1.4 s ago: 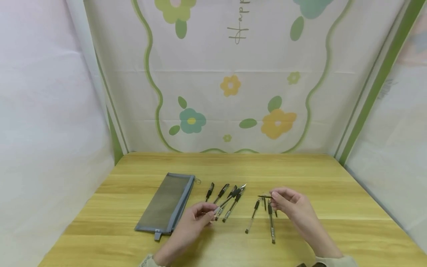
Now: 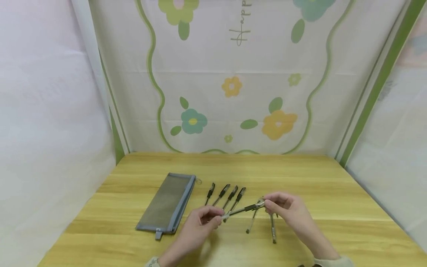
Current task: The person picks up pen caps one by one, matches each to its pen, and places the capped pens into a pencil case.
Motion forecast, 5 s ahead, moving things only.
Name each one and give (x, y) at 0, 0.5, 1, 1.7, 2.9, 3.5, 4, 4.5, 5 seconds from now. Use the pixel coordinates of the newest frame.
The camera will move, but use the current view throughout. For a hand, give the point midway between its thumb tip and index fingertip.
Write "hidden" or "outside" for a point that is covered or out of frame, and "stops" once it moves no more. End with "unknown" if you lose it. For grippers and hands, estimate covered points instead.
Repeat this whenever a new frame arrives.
clear gel pen with black grip: (241, 211) (241, 208) (241, 209) (240, 213) (243, 209) (254, 200) (251, 203) (249, 206) (248, 206)
clear pen cap with black clip: (260, 205) (261, 203) (259, 206) (258, 209) (261, 202) (261, 189) (256, 190) (253, 195) (253, 194)
left hand: (223, 219) (221, 215) (218, 216) (218, 218) (223, 218) (243, 217) (243, 225) stops
right hand: (266, 204) (268, 204) (265, 207) (264, 210) (267, 202) (267, 184) (261, 187) (257, 192) (254, 189)

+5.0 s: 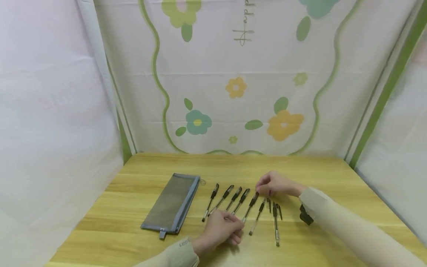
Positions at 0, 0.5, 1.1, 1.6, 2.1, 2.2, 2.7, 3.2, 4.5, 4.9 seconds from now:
clear gel pen with black grip: (258, 217) (258, 217) (259, 215) (259, 214) (255, 214) (254, 214) (245, 209) (240, 203) (232, 200) (236, 204)
clear pen cap with black clip: (270, 204) (270, 204) (270, 204) (270, 204) (270, 204) (270, 204) (271, 205) (270, 203) (270, 188) (275, 195)
left hand: (244, 227) (253, 226) (256, 227) (251, 226) (249, 222) (247, 222) (239, 221) (232, 215) (224, 215) (225, 219)
right hand: (258, 190) (273, 192) (278, 197) (278, 198) (278, 198) (277, 199) (272, 201) (269, 200) (275, 187) (282, 194)

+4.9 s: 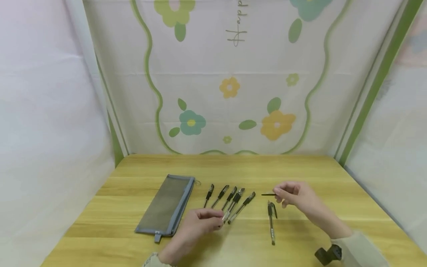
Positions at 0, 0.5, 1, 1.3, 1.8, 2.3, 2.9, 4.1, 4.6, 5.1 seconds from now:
clear gel pen with black grip: (233, 205) (239, 209) (240, 216) (241, 219) (241, 220) (241, 217) (236, 209) (234, 212) (236, 213) (238, 210)
clear pen cap with black clip: (271, 194) (264, 196) (262, 201) (260, 204) (256, 210) (256, 207) (252, 207) (249, 210) (252, 209) (254, 207)
left hand: (222, 220) (224, 227) (226, 233) (227, 235) (227, 236) (225, 227) (215, 215) (214, 217) (215, 219) (218, 219)
right hand: (277, 194) (268, 195) (267, 197) (266, 200) (260, 206) (261, 206) (258, 208) (256, 212) (258, 212) (261, 208)

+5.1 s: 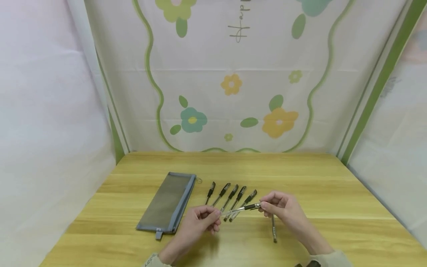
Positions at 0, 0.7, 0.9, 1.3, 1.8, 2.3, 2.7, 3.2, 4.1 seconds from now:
clear gel pen with black grip: (240, 209) (239, 205) (243, 209) (255, 210) (259, 208) stops
clear pen cap with black clip: (256, 205) (257, 202) (260, 202) (265, 196) stops
left hand: (220, 218) (223, 221) (230, 224) (248, 228) (254, 230) (255, 228) (263, 229) (277, 230) (268, 225)
right hand: (263, 206) (265, 202) (269, 199) (271, 192) (266, 192) (264, 192) (275, 193) (278, 191) (282, 192)

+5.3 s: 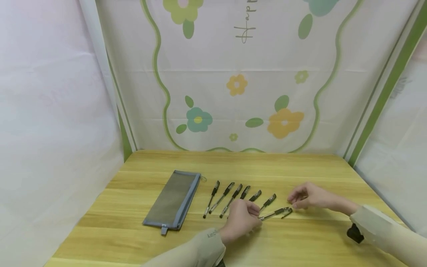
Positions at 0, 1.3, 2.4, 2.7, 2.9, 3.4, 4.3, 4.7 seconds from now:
clear gel pen with black grip: (272, 215) (259, 205) (250, 205) (249, 205) (250, 206) (243, 202) (241, 203) (243, 206)
clear pen cap with black clip: (288, 213) (288, 214) (288, 215) (287, 212) (287, 208) (295, 196) (285, 203) (283, 204)
left hand: (261, 220) (245, 210) (235, 214) (235, 214) (234, 215) (229, 214) (222, 214) (224, 216)
right hand: (294, 206) (294, 212) (293, 214) (292, 212) (293, 208) (302, 194) (291, 199) (289, 200)

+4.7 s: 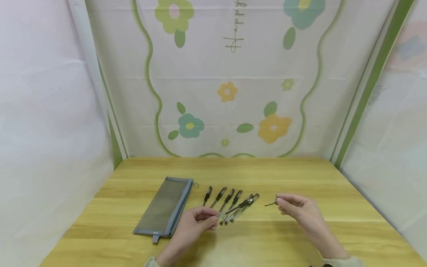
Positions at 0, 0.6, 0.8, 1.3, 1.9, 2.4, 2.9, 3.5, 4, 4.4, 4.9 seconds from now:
clear gel pen with black grip: (236, 208) (240, 213) (241, 214) (242, 215) (241, 215) (241, 215) (242, 212) (240, 211) (237, 209) stops
clear pen cap with black clip: (273, 203) (267, 205) (266, 206) (261, 209) (259, 211) (260, 212) (261, 209) (260, 209) (256, 207) stops
right hand: (279, 201) (274, 203) (273, 204) (269, 208) (267, 211) (267, 211) (269, 210) (268, 210) (264, 210) stops

